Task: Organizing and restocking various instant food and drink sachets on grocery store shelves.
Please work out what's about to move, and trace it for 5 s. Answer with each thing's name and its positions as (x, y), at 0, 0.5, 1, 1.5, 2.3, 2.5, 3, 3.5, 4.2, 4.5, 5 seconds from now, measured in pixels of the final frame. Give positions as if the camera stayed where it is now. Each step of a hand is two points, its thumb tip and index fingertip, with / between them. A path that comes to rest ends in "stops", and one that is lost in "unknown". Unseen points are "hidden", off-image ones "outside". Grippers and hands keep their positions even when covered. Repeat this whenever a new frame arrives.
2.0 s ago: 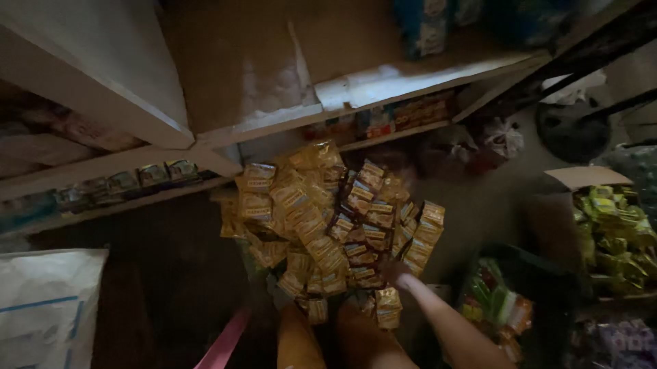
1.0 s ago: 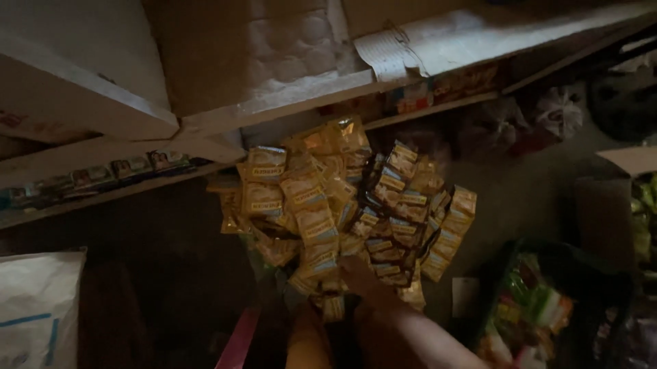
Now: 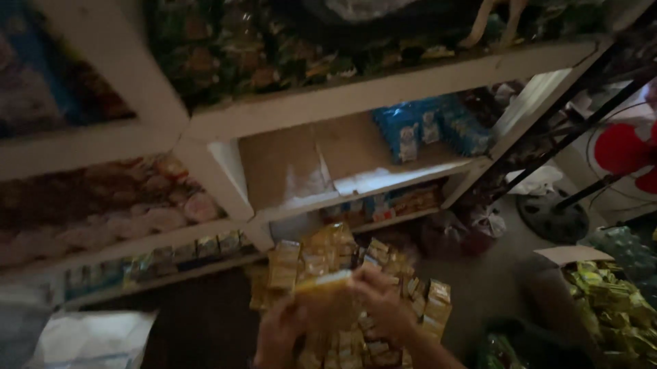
yellow Energen sachet strip: (326, 299) (326, 257) (285, 241) (249, 285) (242, 278) (244, 277) (249, 299) (262, 275) (268, 289) (265, 273) (258, 261)
right hand: (349, 288)/(355, 294) (359, 237)/(362, 239) (328, 225)/(327, 225) (269, 249)/(253, 245) (192, 216)/(182, 202) (189, 242)/(184, 226) (214, 250)/(211, 233) (237, 256)/(223, 237) (275, 264)/(252, 230) (254, 242)/(253, 229) (230, 198)/(236, 194)

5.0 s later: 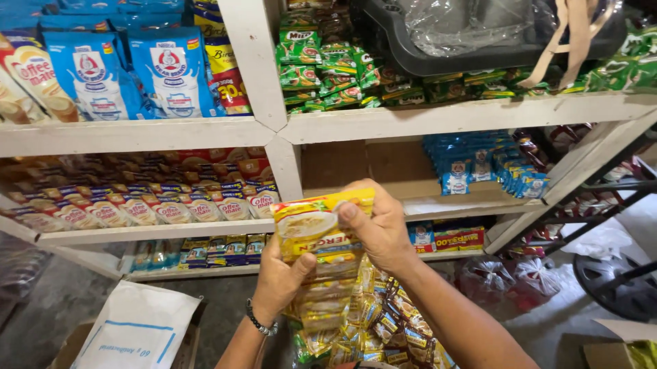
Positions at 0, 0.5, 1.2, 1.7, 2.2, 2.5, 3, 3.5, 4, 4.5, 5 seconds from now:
yellow Energen sachet strip: (325, 261) (330, 264) (342, 272) (352, 264) (357, 244) (358, 254) (356, 249) (348, 240) (351, 237) (350, 220) (347, 210)
left hand: (309, 256)/(308, 221) (313, 254)/(316, 226) (314, 230)/(328, 223) (326, 233)/(335, 219) (342, 255)/(351, 239) (345, 255)/(354, 238) (341, 239)/(343, 225) (325, 225)/(334, 214) (327, 224)/(341, 215) (351, 258)/(353, 239) (345, 258)/(354, 245)
right hand: (348, 206)/(345, 202) (351, 210)/(346, 202) (377, 242)/(350, 220) (384, 235)/(363, 210) (401, 206)/(376, 181) (395, 212)/(374, 199) (393, 243)/(372, 209) (373, 256)/(356, 227) (375, 255)/(360, 223) (382, 193)/(373, 173) (382, 178)/(370, 162)

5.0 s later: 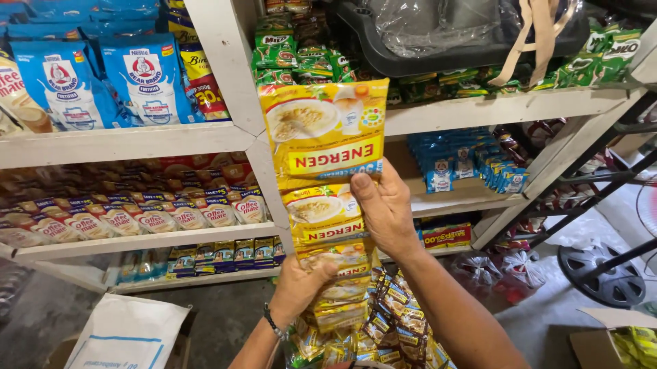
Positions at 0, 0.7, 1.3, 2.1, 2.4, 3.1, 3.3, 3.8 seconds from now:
yellow Energen sachet strip: (326, 210) (325, 220) (315, 244) (314, 243) (310, 249) (299, 249) (297, 253) (306, 246)
left hand: (327, 257)/(336, 244) (326, 259)/(334, 239) (297, 228)/(304, 208) (292, 212)/(305, 195) (289, 208)/(302, 192) (264, 206)/(276, 183) (268, 207)/(278, 186) (277, 199)/(290, 183)
right hand: (357, 177)/(346, 162) (357, 185)/(340, 170) (350, 247)/(335, 222) (332, 288)/(325, 257) (325, 302)/(314, 277) (323, 327)/(317, 299) (320, 336)/(310, 312) (337, 352)/(327, 330)

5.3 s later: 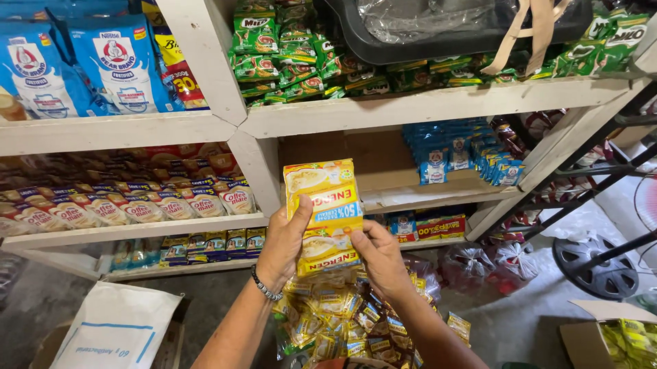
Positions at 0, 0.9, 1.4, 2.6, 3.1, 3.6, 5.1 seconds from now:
yellow Energen sachet strip: (324, 218) (319, 243) (310, 256) (325, 247) (292, 226) (275, 232) (306, 233)
left hand: (307, 199)/(326, 198) (264, 205)/(324, 214) (284, 197)/(294, 185) (278, 248)/(302, 232) (288, 277)/(273, 217) (264, 254)/(266, 224) (283, 251)/(294, 242)
right hand: (355, 233)/(347, 228) (346, 256)/(341, 255) (342, 305)/(341, 305) (345, 209)/(337, 206) (310, 175)/(303, 170) (283, 175)/(274, 165) (337, 189)/(334, 187)

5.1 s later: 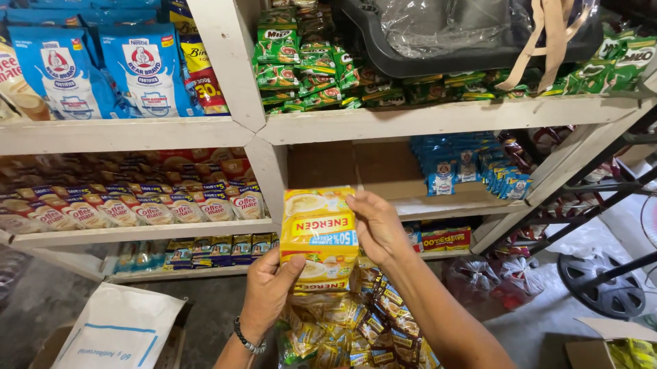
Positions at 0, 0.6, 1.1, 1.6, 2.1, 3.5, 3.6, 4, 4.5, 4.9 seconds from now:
yellow Energen sachet strip: (319, 241) (318, 261) (338, 265) (327, 283) (316, 302) (338, 274) (336, 282) (323, 284) (327, 274) (325, 269)
left hand: (297, 257)/(307, 249) (297, 242)/(303, 238) (319, 248)/(318, 248) (274, 296)/(278, 319) (280, 260)/(322, 263) (332, 282)/(338, 264) (331, 282)/(336, 265) (307, 266)/(317, 254) (303, 247)/(310, 228) (307, 248)/(311, 229)
right hand: (350, 199)/(348, 197) (357, 266)/(347, 256) (328, 289)/(341, 247) (328, 290)/(336, 260) (331, 344)/(328, 331) (355, 221)/(342, 218) (356, 231)/(339, 232) (337, 304)/(338, 267) (344, 298)/(359, 248) (345, 297)/(347, 265)

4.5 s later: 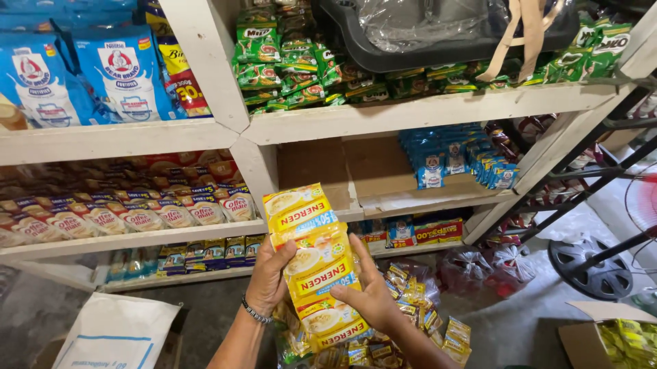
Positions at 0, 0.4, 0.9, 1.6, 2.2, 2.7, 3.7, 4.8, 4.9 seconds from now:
yellow Energen sachet strip: (316, 266) (315, 262) (318, 256) (312, 246) (302, 224) (285, 213) (309, 267) (309, 278) (309, 275)
left hand: (292, 242)/(298, 223) (295, 242)/(298, 223) (294, 236)/(297, 215) (290, 226)/(295, 204) (274, 203)/(280, 179) (244, 182)/(254, 167) (277, 242)/(294, 237) (260, 228)/(278, 229) (259, 224)/(275, 223)
right hand: (334, 290)/(347, 240) (335, 289)/(337, 257) (333, 292)/(334, 257) (340, 274)/(331, 256) (347, 260)/(337, 244) (324, 260)/(318, 251) (334, 226)/(327, 223) (336, 301)/(325, 232) (328, 296)/(327, 239)

